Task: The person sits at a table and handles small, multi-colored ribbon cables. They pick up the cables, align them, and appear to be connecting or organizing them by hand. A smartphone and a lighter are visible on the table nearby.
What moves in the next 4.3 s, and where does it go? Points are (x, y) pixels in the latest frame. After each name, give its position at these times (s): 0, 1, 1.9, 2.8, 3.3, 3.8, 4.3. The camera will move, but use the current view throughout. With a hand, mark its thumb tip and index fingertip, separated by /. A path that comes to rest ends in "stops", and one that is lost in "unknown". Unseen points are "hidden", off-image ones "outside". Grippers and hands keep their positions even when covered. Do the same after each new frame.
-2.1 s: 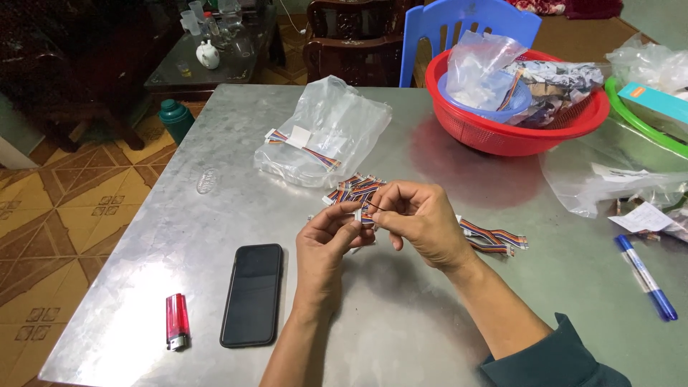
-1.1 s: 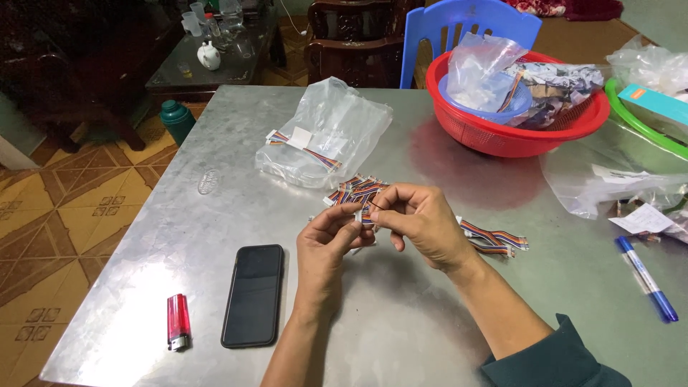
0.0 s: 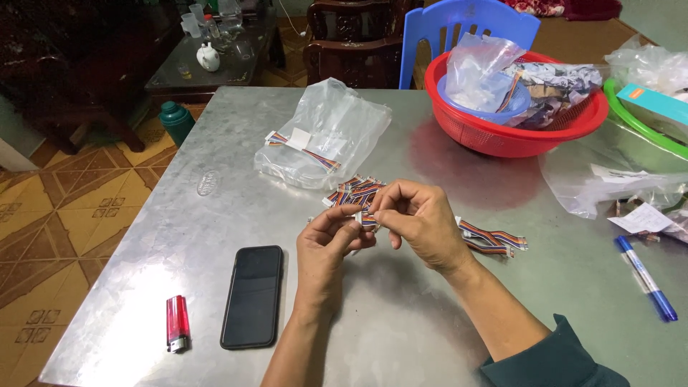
multicolored ribbon cable: (369, 218) (367, 216) (439, 218) (513, 247) stops
multicolored ribbon cable: hidden hidden hidden (386, 218) (393, 204) (360, 197) (375, 204)
left hand: (359, 224)/(359, 208) (357, 223)/(360, 206) (337, 221)/(336, 201) (340, 223)/(341, 206) (341, 222)/(344, 210) (375, 225)/(368, 217) (374, 231)/(376, 231)
right hand: (375, 217)/(382, 219) (366, 222)/(372, 219) (431, 228)/(430, 225) (404, 236)/(406, 223) (409, 199)/(416, 202) (365, 212)/(369, 210) (366, 221)/(374, 224)

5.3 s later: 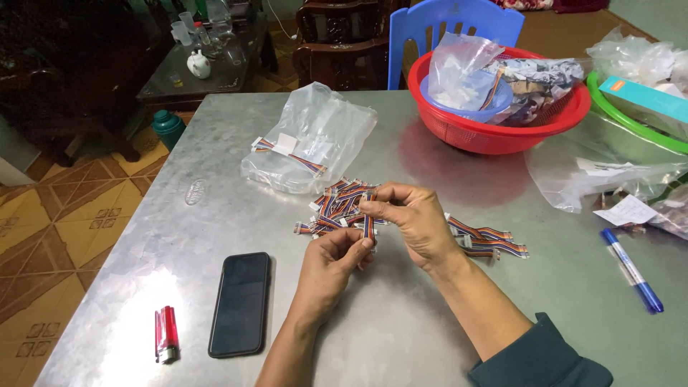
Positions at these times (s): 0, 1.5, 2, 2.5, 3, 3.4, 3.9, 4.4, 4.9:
multicolored ribbon cable: (369, 219) (351, 207) (349, 209) (349, 206) (364, 209) (376, 204) (379, 203) (370, 212) (369, 214)
small white connector housing: hidden hidden hidden hidden hidden hidden (339, 234) (334, 217) (338, 216)
left hand: (371, 241)/(374, 243) (346, 225)/(352, 224) (342, 224)/(349, 222) (340, 224)/(346, 222) (358, 230)/(362, 228) (359, 251)/(358, 245) (355, 233)/(353, 228) (334, 218)/(333, 209) (335, 224)/(335, 203)
right hand: (363, 205)/(368, 204) (345, 220)/(352, 215) (345, 217)/(354, 219) (350, 211)/(356, 213) (349, 208)/(352, 207) (360, 203)/(361, 204) (358, 210)/(362, 205) (350, 223)/(353, 219) (350, 228)/(353, 221)

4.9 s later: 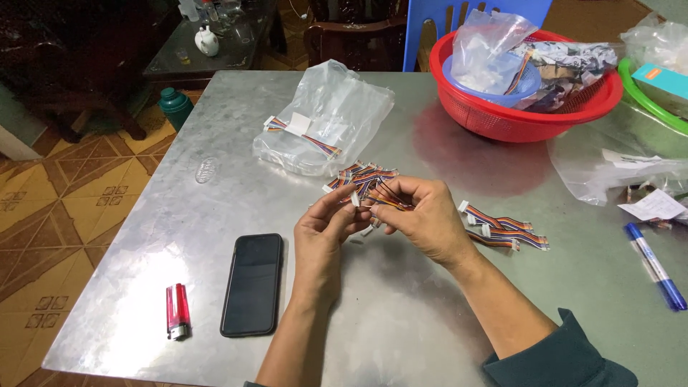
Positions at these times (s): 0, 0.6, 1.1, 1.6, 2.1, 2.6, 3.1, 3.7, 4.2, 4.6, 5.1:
left hand: (352, 207)/(352, 186) (355, 208)/(357, 185) (357, 209)/(358, 187) (361, 211)/(358, 193) (359, 202)/(360, 197) (363, 211)/(363, 193) (362, 213)/(362, 192) (362, 213)/(362, 191) (360, 212)/(359, 189) (362, 212)/(360, 194) (359, 204)/(361, 198)

